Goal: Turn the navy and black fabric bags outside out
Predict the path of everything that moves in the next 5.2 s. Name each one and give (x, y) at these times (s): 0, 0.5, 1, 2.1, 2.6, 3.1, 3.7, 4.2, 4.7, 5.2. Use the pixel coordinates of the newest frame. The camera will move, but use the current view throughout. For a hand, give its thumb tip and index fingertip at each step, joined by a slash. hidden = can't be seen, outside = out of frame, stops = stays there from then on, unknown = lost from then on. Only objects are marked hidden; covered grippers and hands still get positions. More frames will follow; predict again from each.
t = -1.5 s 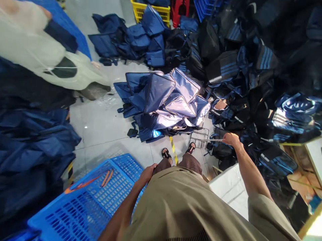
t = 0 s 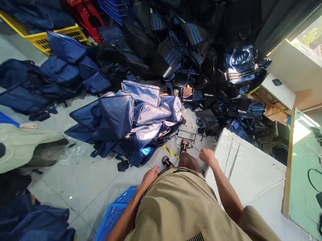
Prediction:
navy and black fabric bag: (117, 114) (117, 114) (117, 114) (116, 115) (120, 118) (161, 140) (173, 117) (193, 155) (194, 150) (205, 163)
metal rod stand with rectangular base: (188, 137) (187, 140) (186, 137) (172, 133) (169, 130) hidden hidden hidden hidden (179, 134)
right hand: (202, 154)/(202, 154) (203, 141)/(204, 141) (198, 139)/(200, 143) (192, 139)/(190, 140) (186, 137)/(185, 137) (156, 129)/(159, 127) (190, 111)/(190, 110) (237, 147)/(233, 149) (200, 151)/(223, 152) (251, 175)/(258, 171)

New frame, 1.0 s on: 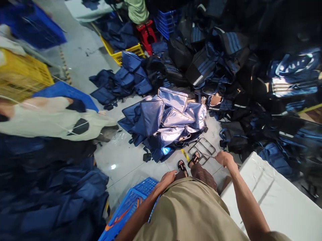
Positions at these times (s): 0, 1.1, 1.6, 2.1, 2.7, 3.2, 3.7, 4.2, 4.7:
navy and black fabric bag: (151, 116) (149, 115) (152, 118) (180, 148) (194, 132) (208, 178) (209, 172) (219, 192) (202, 175)
metal rod stand with rectangular base: (204, 151) (192, 142) (189, 139) hidden hidden hidden hidden (195, 156) hidden
right hand: (217, 158)/(218, 163) (209, 157)/(208, 157) (204, 152)/(203, 152) (177, 138)/(180, 136) (211, 141)/(212, 135) (268, 198)/(261, 195) (216, 180)/(246, 196) outside (251, 171)/(246, 165)

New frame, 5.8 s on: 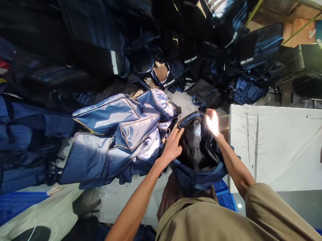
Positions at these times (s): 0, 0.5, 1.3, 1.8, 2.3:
navy and black fabric bag: (200, 151) (198, 156) (197, 152) (189, 151) (182, 152)
left hand: (180, 147)/(182, 130) (181, 148)/(189, 140) (183, 150)/(188, 145) (154, 166)/(161, 161) (160, 171)/(166, 163)
right hand: (206, 117)/(206, 112) (194, 134)/(197, 130) (202, 137)/(204, 135) (220, 141)/(218, 141) (209, 138)/(206, 137)

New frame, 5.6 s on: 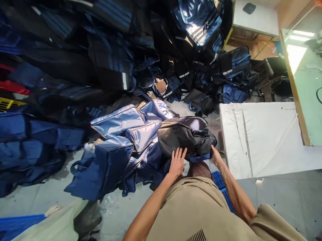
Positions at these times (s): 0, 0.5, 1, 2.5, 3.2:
navy and black fabric bag: (186, 141) (196, 139) (192, 142) (197, 144) (198, 136)
left hand: (184, 161)/(185, 148) (177, 155)/(184, 149) (169, 157)/(174, 152) (179, 153)/(186, 146) (175, 163)/(182, 156)

